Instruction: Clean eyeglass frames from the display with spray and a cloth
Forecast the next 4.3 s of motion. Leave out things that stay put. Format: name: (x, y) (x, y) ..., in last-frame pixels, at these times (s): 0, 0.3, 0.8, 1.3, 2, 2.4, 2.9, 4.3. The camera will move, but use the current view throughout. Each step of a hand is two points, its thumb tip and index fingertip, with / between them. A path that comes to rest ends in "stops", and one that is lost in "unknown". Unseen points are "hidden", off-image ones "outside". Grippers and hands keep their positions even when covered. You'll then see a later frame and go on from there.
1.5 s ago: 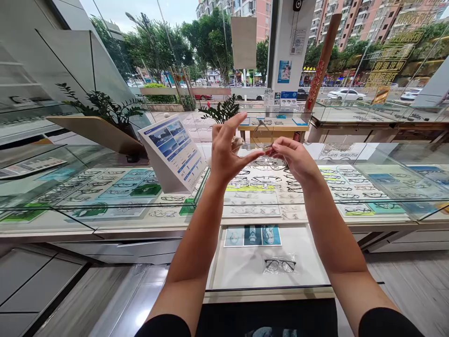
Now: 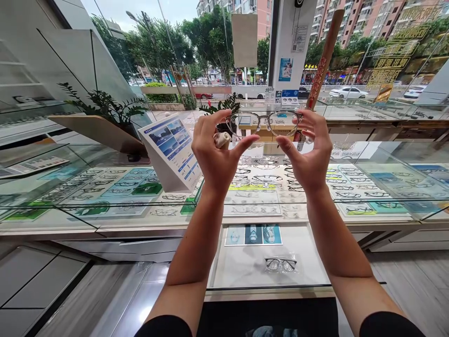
beige cleaning cloth: (222, 139) (222, 139) (219, 141) (221, 141) (226, 146) (226, 147) (227, 141) (235, 146)
left hand: (258, 139)/(232, 113) (255, 143)/(234, 114) (248, 141)/(235, 113) (246, 140)/(231, 115) (249, 136)/(236, 116) (248, 134)/(238, 115) (251, 136)/(235, 107) (253, 136)/(231, 107)
right hand: (278, 139)/(295, 108) (275, 137)/(290, 108) (273, 142)/(290, 112) (278, 137)/(290, 114) (282, 134)/(293, 107) (279, 139)/(293, 108) (283, 136)/(296, 106) (275, 140)/(287, 115)

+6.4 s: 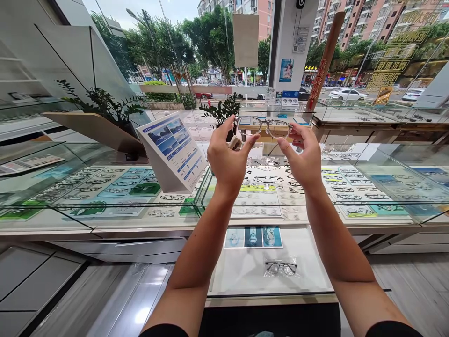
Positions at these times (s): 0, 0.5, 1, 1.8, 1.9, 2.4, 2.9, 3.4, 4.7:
beige cleaning cloth: (235, 143) (235, 148) (235, 149) (236, 149) (236, 148) (234, 148) (233, 149) (237, 148) (241, 151)
right hand: (277, 140)/(287, 123) (280, 141)/(288, 118) (280, 141)/(288, 118) (280, 140)/(291, 114) (280, 140)/(291, 114) (279, 140)/(290, 115) (303, 134)/(295, 121) (305, 130)/(298, 124) (303, 128)/(296, 126)

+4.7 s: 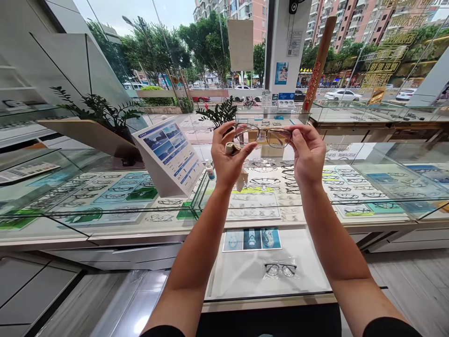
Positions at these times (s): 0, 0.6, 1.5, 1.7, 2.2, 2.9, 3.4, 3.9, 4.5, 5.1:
thin-rimmed eyeglasses: (263, 135) (268, 150) (269, 150) (267, 144) (259, 140) (264, 161) (268, 166) hidden hidden hidden
beige cleaning cloth: (236, 154) (235, 158) (238, 151) (243, 164) (244, 179) hidden hidden hidden hidden (257, 181)
left hand: (257, 146)/(235, 121) (263, 160)/(248, 130) (264, 151)/(253, 140) (269, 147)/(261, 155) (266, 147)/(259, 148) (257, 162)/(257, 162) (261, 172)/(261, 172) (260, 171)/(261, 171) (265, 164)/(262, 161) (268, 166)/(267, 172)
right hand: (295, 130)/(289, 129) (279, 139)/(278, 140) (270, 145)/(271, 151) (270, 143)/(269, 148) (263, 149)/(255, 147) (327, 175)/(329, 175) (329, 176)/(335, 172) (328, 177)/(334, 173) (327, 177)/(332, 174) (275, 175)/(274, 174)

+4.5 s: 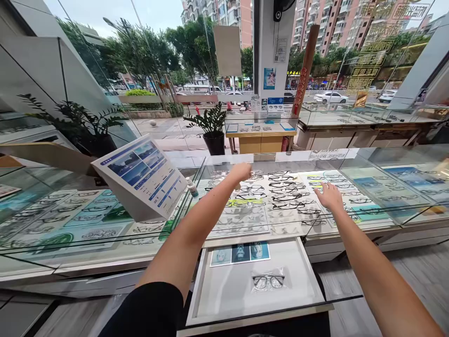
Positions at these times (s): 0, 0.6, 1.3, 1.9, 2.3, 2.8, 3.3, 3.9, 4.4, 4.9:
round thin-rimmed eyeglasses: (255, 175) (255, 187) (246, 205) (244, 208) (242, 207) (249, 209) (250, 209) (258, 200) stops
beige cleaning cloth: hidden (231, 206) (223, 218) (224, 224) (226, 225) (228, 225) (228, 226) (211, 226) stops
small spray bottle: (192, 187) (192, 187) (192, 187) (192, 187) (192, 187) (192, 187) (192, 187) (192, 187) (191, 186) (215, 193)
left hand: (253, 177)/(250, 174) (252, 186)/(252, 191) (244, 205)/(244, 208) (246, 208)/(246, 211) (245, 206)/(245, 210) (249, 210)/(249, 213) (249, 212)/(249, 213) (222, 205)/(215, 192) (201, 182)/(191, 181) (219, 184)/(221, 189)
right hand: (315, 188)/(321, 183) (261, 193)/(261, 190) (250, 209)/(253, 217) (258, 206)/(268, 191) (253, 211)/(254, 203) (247, 220)/(248, 208) (248, 220)/(246, 212) (254, 212)/(253, 204) (258, 206)/(255, 200) (258, 204)/(255, 203)

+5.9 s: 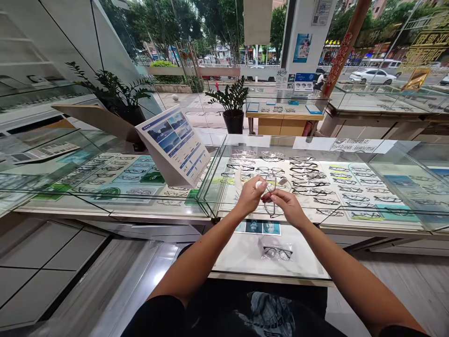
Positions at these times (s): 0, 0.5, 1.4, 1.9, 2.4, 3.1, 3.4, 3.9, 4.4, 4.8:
round thin-rimmed eyeglasses: (271, 196) (274, 193) (280, 188) (280, 188) (280, 189) (272, 198) (267, 209) (268, 205) (278, 193) (279, 193)
small spray bottle: (259, 186) (259, 188) (223, 170) (211, 171) stops
left hand: (267, 180)/(263, 190) (268, 182)/(264, 190) (228, 165)/(225, 167) (216, 172)/(214, 169) (216, 171)/(206, 165) (245, 173)/(248, 172) (259, 175)/(269, 192) (260, 177)/(269, 181) (254, 188)/(245, 191) (246, 184)/(238, 182)
right hand: (271, 196)/(264, 200) (275, 194)/(267, 197) (281, 189)/(274, 190) (281, 189)/(274, 190) (281, 189)/(274, 190) (273, 198)/(266, 202) (267, 209)/(261, 218) (268, 207)/(262, 214) (278, 194)/(271, 198) (278, 194)/(270, 197)

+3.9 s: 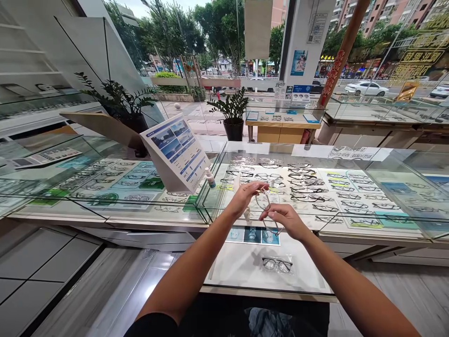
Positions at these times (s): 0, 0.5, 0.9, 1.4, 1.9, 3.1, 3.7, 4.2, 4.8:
round thin-rimmed eyeglasses: (267, 211) (277, 199) (277, 199) (277, 198) (281, 195) (283, 187) stops
beige cleaning cloth: (247, 214) (246, 205) (244, 196) (239, 194) (250, 200) (277, 215) stops
left hand: (259, 183)/(268, 186) (253, 194)/(244, 197) (246, 190)/(237, 188) (234, 182)/(233, 183) (259, 179)/(253, 189) (277, 199)/(278, 209) (283, 208)/(280, 209) (281, 206)/(279, 207) (282, 202)/(280, 199)
right hand: (267, 212)/(261, 220) (277, 199)/(270, 203) (277, 200)/(269, 203) (277, 199)/(270, 203) (281, 196)/(273, 199) (282, 193)/(273, 194) (282, 193)/(274, 195) (282, 192)/(274, 194) (279, 194)/(270, 195)

